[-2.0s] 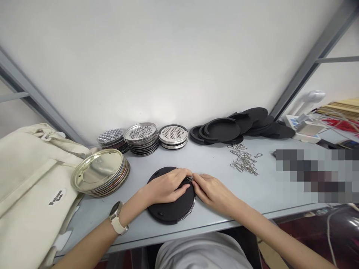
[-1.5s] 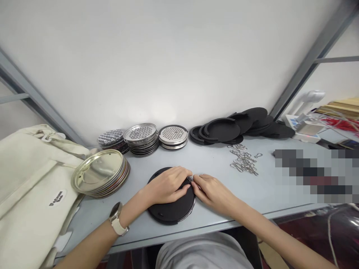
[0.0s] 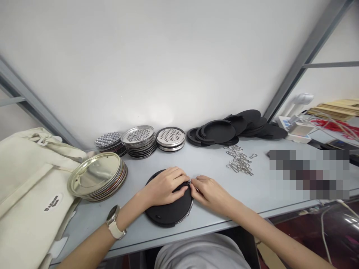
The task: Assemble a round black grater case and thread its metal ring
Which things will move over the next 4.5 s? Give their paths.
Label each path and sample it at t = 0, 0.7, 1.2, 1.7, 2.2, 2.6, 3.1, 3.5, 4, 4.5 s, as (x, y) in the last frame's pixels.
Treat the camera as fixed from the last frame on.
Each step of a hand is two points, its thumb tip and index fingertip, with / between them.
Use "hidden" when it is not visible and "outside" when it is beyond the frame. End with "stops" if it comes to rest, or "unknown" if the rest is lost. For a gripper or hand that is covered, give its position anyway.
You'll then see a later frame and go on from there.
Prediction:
left hand: (186, 187)/(191, 183) (186, 187)/(193, 180) (186, 187)/(191, 183) (186, 187)/(191, 182) (187, 187)/(192, 183) (187, 187)/(192, 183) (186, 188)/(192, 183) (187, 189)/(192, 184) (180, 178)/(186, 175) (181, 185)/(189, 176)
right hand: (191, 186)/(195, 194) (192, 187)/(195, 194) (191, 186)/(194, 192) (191, 187)/(193, 191) (191, 186)/(192, 191) (191, 187)/(195, 192) (192, 186)/(195, 192) (192, 187)/(195, 193) (193, 185)/(199, 194) (192, 180)/(195, 186)

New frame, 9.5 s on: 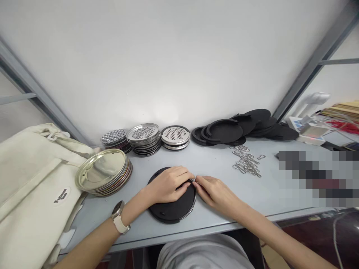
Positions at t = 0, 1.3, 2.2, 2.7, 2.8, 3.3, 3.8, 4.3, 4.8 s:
left hand: (188, 184)/(196, 181) (189, 184)/(194, 181) (189, 184)/(194, 181) (189, 183)/(196, 180) (188, 183)/(195, 180) (188, 183)/(195, 178) (187, 182)/(194, 171) (188, 185)/(196, 179) (190, 188)/(197, 183)
right hand: (196, 185)/(196, 189) (197, 181)/(200, 187) (196, 184)/(199, 190) (198, 183)/(202, 190) (198, 182)/(201, 189) (196, 185)/(195, 189) (195, 183)/(197, 188) (195, 187)/(199, 192) (197, 188)/(202, 195)

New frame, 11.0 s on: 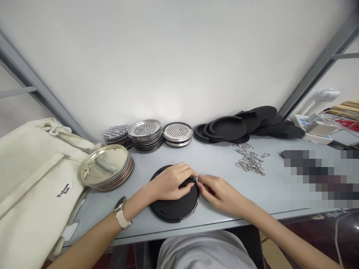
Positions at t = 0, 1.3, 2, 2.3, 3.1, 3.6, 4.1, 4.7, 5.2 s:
right hand: (200, 185)/(204, 193) (199, 187)/(203, 192) (198, 185)/(198, 188) (198, 184)/(200, 190) (198, 184)/(200, 189) (198, 183)/(201, 189) (198, 185)/(199, 190) (200, 186)/(204, 194) (199, 186)/(204, 193)

